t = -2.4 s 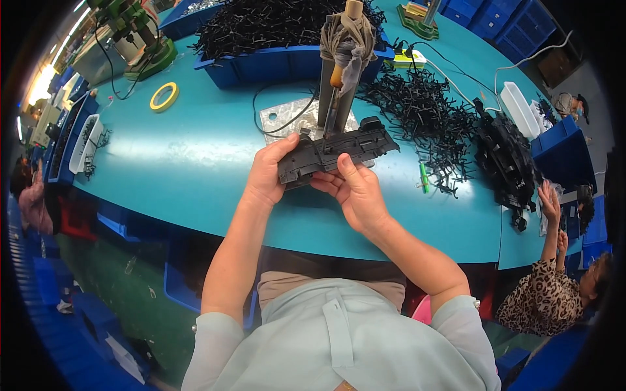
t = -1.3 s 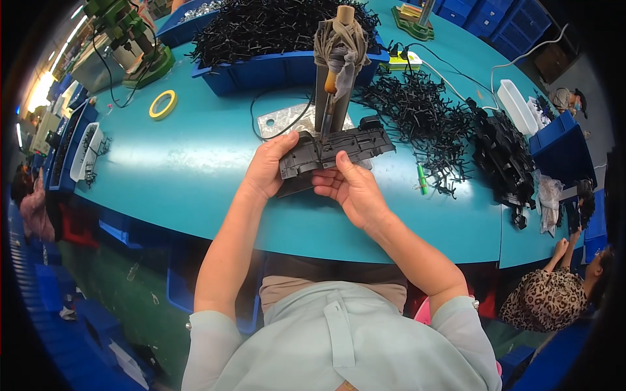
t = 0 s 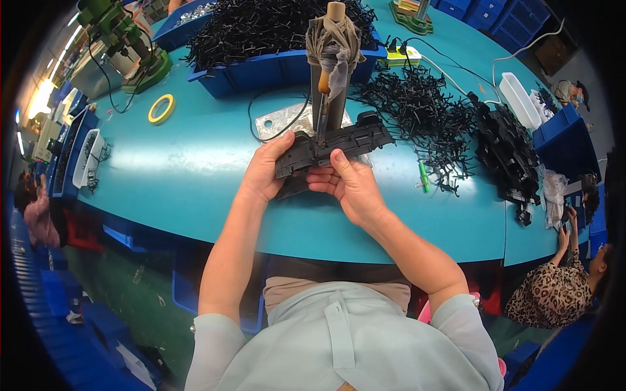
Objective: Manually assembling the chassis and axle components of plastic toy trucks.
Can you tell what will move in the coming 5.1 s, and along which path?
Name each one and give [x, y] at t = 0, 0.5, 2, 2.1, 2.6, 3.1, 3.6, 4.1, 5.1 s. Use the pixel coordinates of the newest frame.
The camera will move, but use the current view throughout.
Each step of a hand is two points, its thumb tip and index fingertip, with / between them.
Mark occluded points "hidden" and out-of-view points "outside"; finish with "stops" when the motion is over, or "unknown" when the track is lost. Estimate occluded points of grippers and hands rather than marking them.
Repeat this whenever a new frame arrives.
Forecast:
black plastic truck chassis: [333, 147] [332, 147] [338, 156] [338, 158] [375, 203] [404, 202] [335, 250] [337, 262] [338, 282]
left hand: [289, 132]/[302, 137] [288, 132]/[299, 139] [308, 135]/[317, 146] [309, 139]/[317, 151] [341, 200]/[348, 202] [347, 219]/[351, 194] [299, 221]/[309, 210] [326, 252]/[323, 226] [317, 256]/[318, 249]
right hand: [338, 149]/[319, 159] [337, 150]/[318, 159] [360, 147]/[343, 163] [362, 150]/[345, 167] [376, 209]/[371, 213] [391, 215]/[388, 197] [359, 236]/[335, 229] [359, 233]/[357, 218] [341, 257]/[348, 255]

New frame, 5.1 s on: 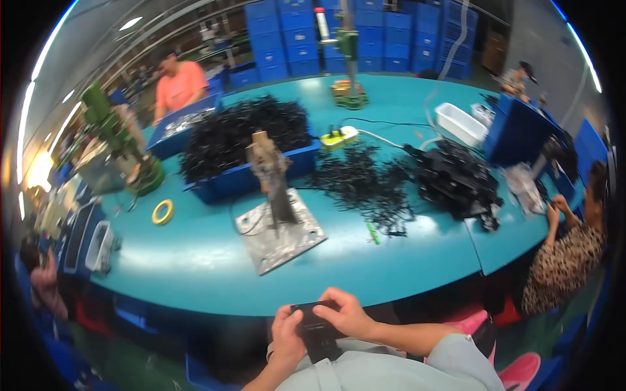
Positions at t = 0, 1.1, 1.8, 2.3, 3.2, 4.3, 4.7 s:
black plastic truck chassis: [318, 330] [303, 315] [312, 297] [333, 311] [303, 295] [294, 283] [293, 282]
left hand: [296, 313]/[297, 308] [294, 302]/[294, 300] [298, 299]/[300, 288] [302, 294]/[311, 291] [273, 262]/[287, 262] [268, 240]/[285, 242] [266, 237]/[284, 240]
right hand: [315, 310]/[321, 308] [303, 320]/[299, 298] [310, 306]/[308, 283] [330, 290]/[320, 283] [311, 262]/[305, 263] [306, 245]/[302, 246] [308, 243]/[302, 243]

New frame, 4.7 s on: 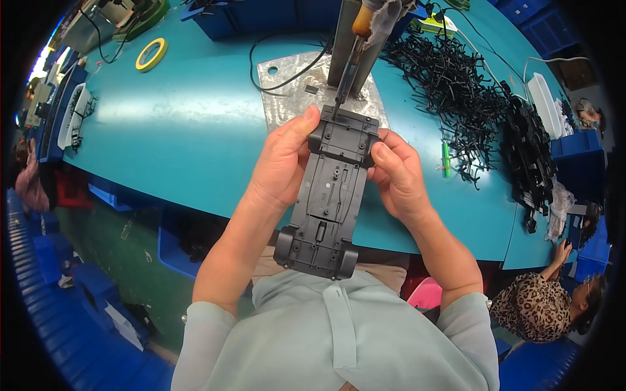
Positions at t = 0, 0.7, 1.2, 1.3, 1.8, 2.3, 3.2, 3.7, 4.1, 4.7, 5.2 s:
black plastic truck chassis: [331, 192] [331, 193] [327, 191] [327, 192] [328, 190] [327, 192] [329, 194] [328, 193] [331, 193] [317, 190] [318, 189]
left hand: [310, 107]/[335, 118] [311, 107]/[336, 119] [310, 111]/[334, 122] [309, 109]/[333, 120] [310, 107]/[335, 119] [307, 112]/[333, 124] [311, 108]/[335, 120] [309, 109]/[334, 122] [308, 111]/[335, 123] [278, 124]/[302, 125] [282, 119]/[304, 120]
right hand: [377, 143]/[362, 135] [380, 146]/[366, 142] [374, 146]/[364, 142] [374, 145]/[365, 142] [377, 143]/[365, 140] [373, 146]/[363, 143] [378, 147]/[365, 142] [375, 146]/[364, 142] [379, 144]/[365, 138] [350, 139]/[334, 132] [354, 134]/[334, 128]

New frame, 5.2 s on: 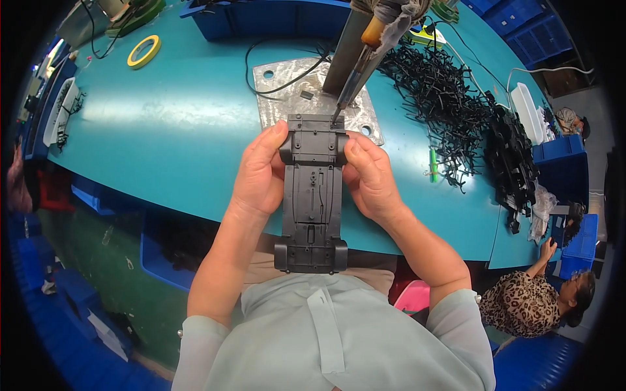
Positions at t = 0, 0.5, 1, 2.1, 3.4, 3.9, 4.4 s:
black plastic truck chassis: [313, 194] [314, 193] [314, 192] [312, 191] [313, 201] [291, 230] [289, 263]
left hand: [278, 124]/[300, 126] [278, 119]/[300, 124] [276, 117]/[302, 125] [279, 118]/[300, 124] [280, 128]/[303, 133] [275, 175]/[279, 178] [293, 193]/[294, 202]
right hand: [349, 141]/[329, 134] [349, 139]/[329, 132] [349, 138]/[327, 134] [348, 137]/[331, 135] [352, 149]/[332, 142] [320, 175]/[313, 174] [324, 188]/[322, 196]

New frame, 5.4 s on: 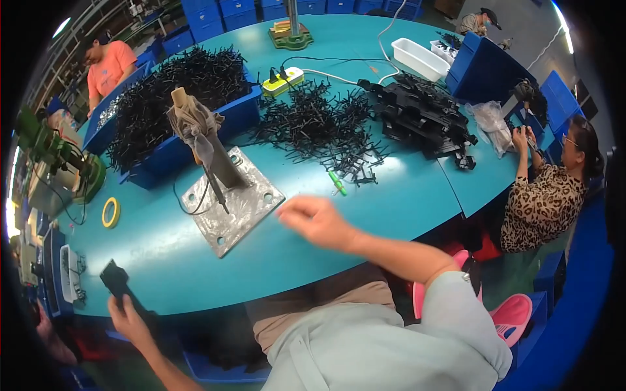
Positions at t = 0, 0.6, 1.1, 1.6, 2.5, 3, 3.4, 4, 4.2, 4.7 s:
black plastic truck chassis: [122, 290] [126, 271] [128, 282] stops
black plastic truck chassis: hidden hidden [407, 105] [402, 108] [307, 279] [299, 267] [299, 267] [294, 265] [290, 267] [286, 264]
small black plastic axle pieces: hidden hidden hidden hidden hidden hidden [302, 136] [327, 124] [323, 129] [321, 224]
left hand: [122, 298]/[115, 293] [129, 277]/[118, 272] [179, 292]/[174, 284] [288, 296]/[290, 290] [274, 284]/[263, 263] [280, 300]/[275, 281] [280, 299]/[276, 281] [282, 298]/[275, 282] stops
right hand: [280, 225]/[275, 224] [389, 112]/[395, 101] [418, 108]/[414, 100] [422, 99]/[418, 90] [283, 239]/[284, 224] [296, 130]/[289, 116] [299, 141]/[301, 131] [321, 120]/[320, 120] [323, 121]/[319, 121] [306, 215]/[305, 204]

